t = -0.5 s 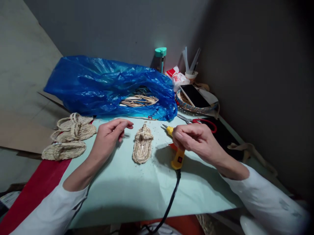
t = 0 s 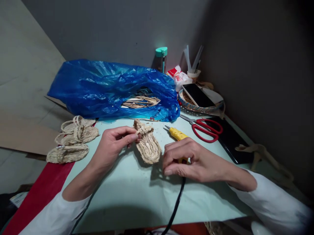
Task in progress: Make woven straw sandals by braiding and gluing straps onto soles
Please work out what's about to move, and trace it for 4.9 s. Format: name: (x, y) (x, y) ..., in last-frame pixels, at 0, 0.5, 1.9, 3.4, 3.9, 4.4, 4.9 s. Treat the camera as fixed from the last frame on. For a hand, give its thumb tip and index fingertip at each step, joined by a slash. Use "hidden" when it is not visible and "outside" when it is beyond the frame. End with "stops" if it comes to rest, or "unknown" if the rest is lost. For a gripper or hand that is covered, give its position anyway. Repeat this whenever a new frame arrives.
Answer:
woven straw sandal: (147, 143) (147, 144) (157, 144) (153, 143) (151, 144) (153, 143) (161, 127)
left hand: (139, 135)/(139, 137) (133, 134)/(134, 133) (147, 143)/(148, 146) (152, 152)/(151, 138) (154, 156)/(155, 158) (150, 149)/(152, 147) (141, 137)/(143, 136)
right hand: (163, 175)/(166, 179) (168, 151)/(175, 165) (159, 151)/(164, 149) (158, 151)/(164, 153) (158, 155)/(159, 154) (159, 149)/(163, 153) (166, 137)/(169, 139)

